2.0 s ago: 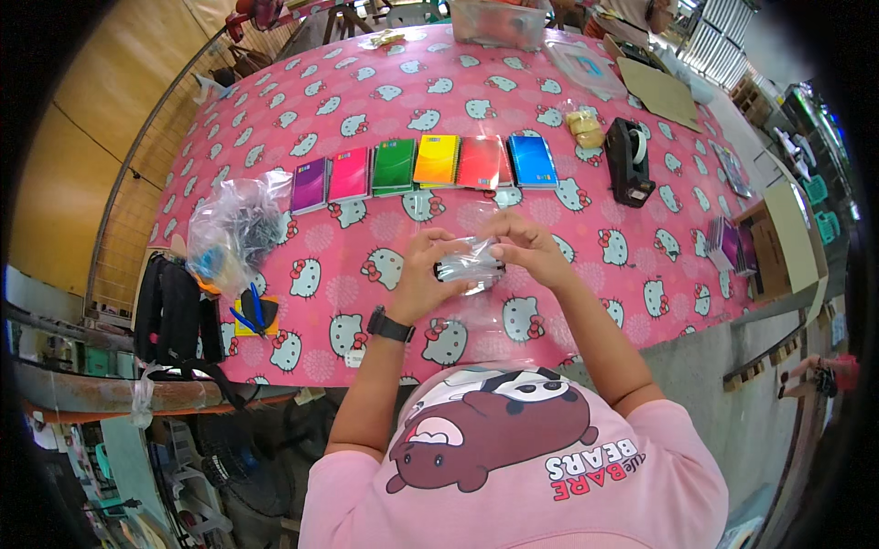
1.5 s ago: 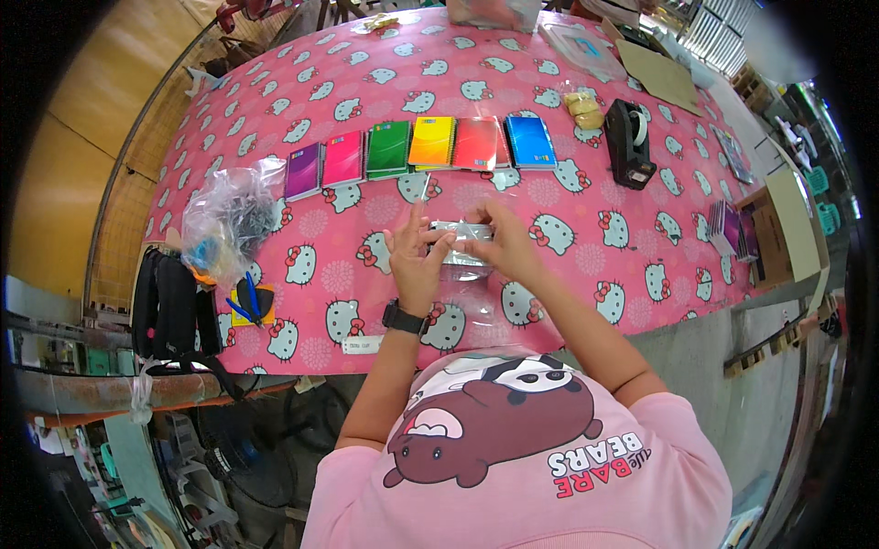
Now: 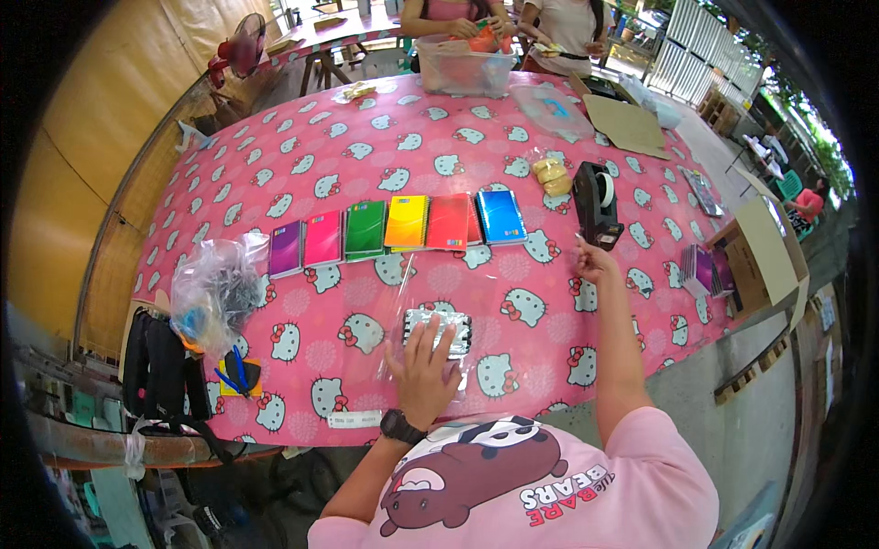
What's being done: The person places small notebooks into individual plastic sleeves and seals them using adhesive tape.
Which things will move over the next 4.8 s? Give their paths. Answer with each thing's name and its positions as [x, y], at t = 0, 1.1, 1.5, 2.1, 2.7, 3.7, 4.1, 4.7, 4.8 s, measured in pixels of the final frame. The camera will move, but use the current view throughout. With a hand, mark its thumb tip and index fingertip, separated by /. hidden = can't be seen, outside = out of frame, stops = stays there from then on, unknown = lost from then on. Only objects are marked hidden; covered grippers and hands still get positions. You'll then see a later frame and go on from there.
plastic-wrapped notebook bundle with purple cover: [437, 334] [438, 332] [459, 306] [464, 345] [464, 345] [455, 328] stops
strip of clear tape: [581, 240] [472, 298] hidden hidden hidden hidden hidden hidden hidden
left hand: [457, 367]/[453, 328] [453, 356]/[452, 303] [461, 338]/[407, 283] [435, 348]/[385, 289] [453, 351]/[430, 302] [429, 376]/[458, 338] [426, 377]/[458, 343] [429, 374]/[458, 341] [431, 372]/[461, 339]
right hand: [585, 236]/[581, 239] [467, 306]/[477, 297] [492, 346]/[484, 322] [519, 303]/[510, 260] [483, 347]/[492, 297] [493, 373]/[454, 359] [479, 284]/[475, 270] [608, 217]/[615, 225] [615, 216]/[618, 223]

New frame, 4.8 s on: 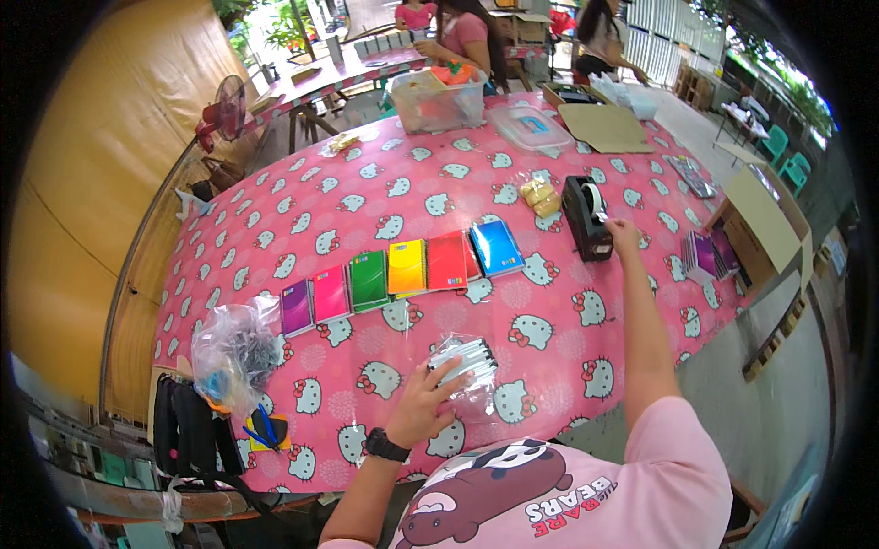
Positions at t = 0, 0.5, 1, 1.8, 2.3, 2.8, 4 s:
strip of clear tape: [604, 220] [518, 266] [467, 337] hidden hidden hidden hidden
left hand: [446, 409]/[468, 375] [441, 411]/[463, 376] [451, 412]/[468, 372] [438, 352]/[432, 329] [462, 381]/[447, 341] [460, 384]/[457, 374] [480, 411]/[473, 373]
right hand: [603, 222]/[608, 228] [525, 265]/[531, 274] [469, 354]/[489, 330] [449, 338]/[447, 329] [473, 379]/[458, 351] [471, 387]/[471, 375] [603, 221]/[611, 227]

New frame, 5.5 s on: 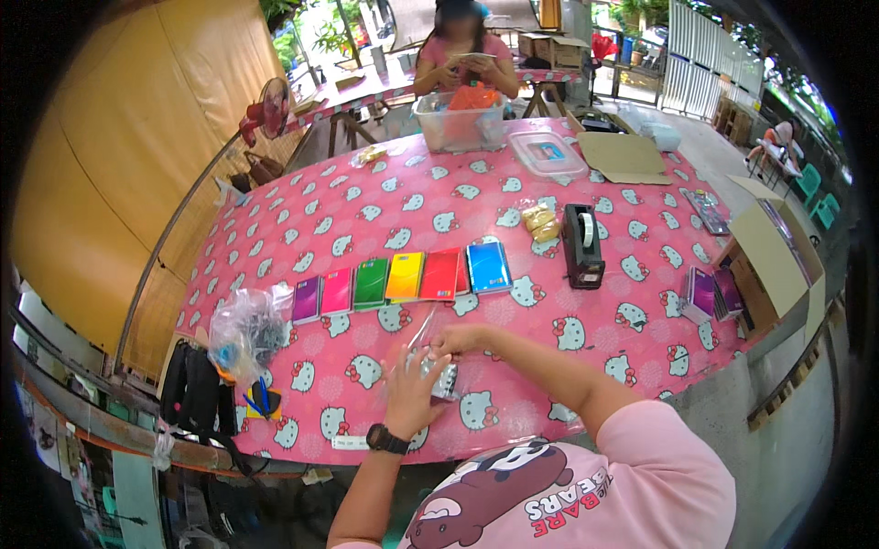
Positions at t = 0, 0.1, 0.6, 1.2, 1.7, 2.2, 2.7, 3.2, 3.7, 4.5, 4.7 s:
plastic-wrapped notebook bundle with purple cover: [434, 376] [430, 382] [529, 355] [718, 287] [716, 293] [706, 295] stops
clear plastic wrapping sheet: hidden hidden [437, 366] [437, 366] [437, 366] [437, 366] [437, 366] [464, 375] [443, 390] [450, 380] [454, 382]
left hand: [442, 404]/[447, 357] [424, 403]/[438, 362] [513, 333]/[496, 321] [446, 370]/[442, 360] [433, 376]/[429, 368] [437, 372]/[432, 365] [428, 405]/[403, 387] [466, 388]/[445, 368] [392, 387]/[370, 366] unknown
right hand: [431, 360]/[446, 363] [443, 370]/[455, 367] [532, 395]/[540, 333] [690, 300]/[719, 280] [699, 312]/[722, 283] [715, 292]/[737, 275] [689, 312]/[697, 288] [483, 377]/[471, 362] [473, 397]/[466, 370] [496, 390]/[491, 363] [498, 390]/[492, 363]

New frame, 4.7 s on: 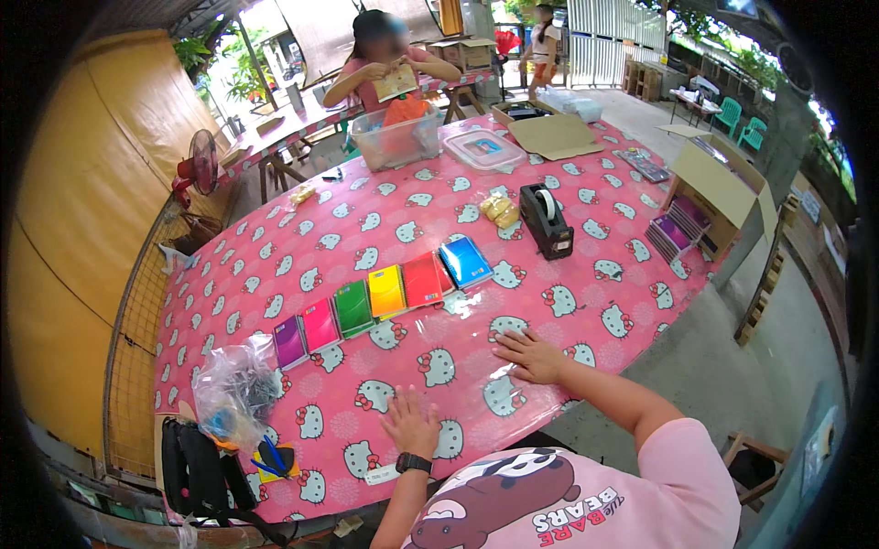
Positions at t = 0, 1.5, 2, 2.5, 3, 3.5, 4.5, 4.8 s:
purple spiral notebook: [288, 342] [288, 338] [354, 342] [455, 374] [453, 381] [452, 373] hidden hidden
pink spiral notebook: [319, 327] [319, 327] [319, 327] [317, 327] [321, 323] [399, 330] [447, 371] [458, 379]
right hand: [511, 374]/[497, 350] [287, 370]/[275, 366] [364, 316]/[348, 312] [335, 347]/[325, 332] [314, 351]/[309, 347] [407, 292]/[399, 295] [388, 317]/[378, 307] [370, 329]/[365, 320]

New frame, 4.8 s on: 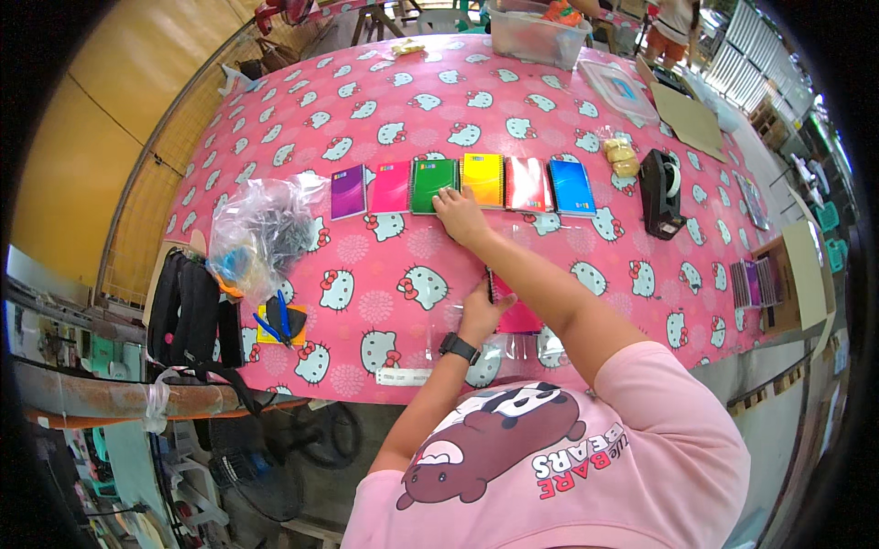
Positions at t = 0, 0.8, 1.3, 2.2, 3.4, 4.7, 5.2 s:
pink spiral notebook: [518, 305] [499, 285] [500, 283] [496, 289] [499, 284] stops
green spiral notebook: [434, 185] [524, 292] stops
yellow spiral notebook: [482, 180] [482, 180] [481, 181] [526, 250] [469, 179] [477, 175] [481, 180]
left hand: [510, 292]/[494, 272] [502, 284]/[496, 284] [516, 298]/[503, 285] [489, 275]/[499, 288] [510, 292]/[496, 282] stops
right hand: [440, 210]/[437, 198] [534, 263]/[533, 259] [473, 203]/[472, 190] [549, 265]/[557, 261] [456, 197]/[453, 186] [434, 205]/[430, 196] [481, 206]/[480, 192]

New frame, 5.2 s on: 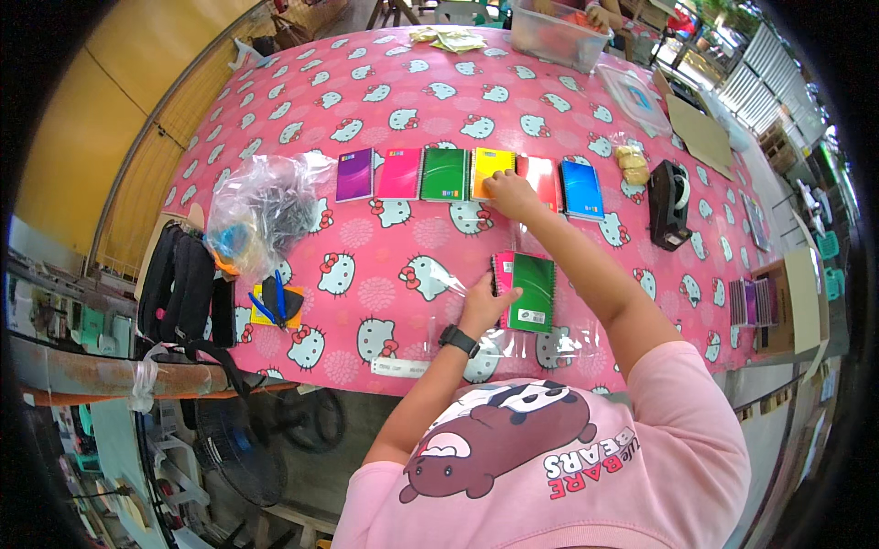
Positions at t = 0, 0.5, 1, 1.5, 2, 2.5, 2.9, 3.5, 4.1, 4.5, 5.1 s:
yellow spiral notebook: [493, 174] [502, 160] [516, 287] [515, 287] [510, 279] [484, 271] [492, 270] [512, 250] hidden hidden hidden
red spiral notebook: [538, 181] [538, 181] [538, 181] [533, 182] [531, 178] [515, 280] [524, 281] [518, 290] hidden hidden hidden
blue spiral notebook: [582, 189] [582, 189] [582, 189] [582, 189] [582, 189] [582, 189] [588, 186] [546, 280] [524, 310] [511, 316] [505, 264]
left hand: [515, 291]/[505, 279] [518, 289]/[505, 278] [514, 281]/[504, 278] [513, 285]/[502, 277] [512, 279]/[491, 276] [499, 275]/[484, 271] [509, 276]/[494, 270] [528, 295]/[507, 259] [514, 322]/[505, 269] [510, 323]/[491, 282] [500, 255]/[462, 249]
right hand: [491, 200]/[491, 186] [538, 147]/[538, 131] [546, 307]/[548, 298] [535, 187]/[554, 182] [531, 194]/[551, 185] [546, 230]/[549, 219] [593, 198]/[607, 193] [548, 283]/[549, 256] [525, 320]/[539, 263] [516, 323]/[520, 276] [511, 266]/[528, 264]

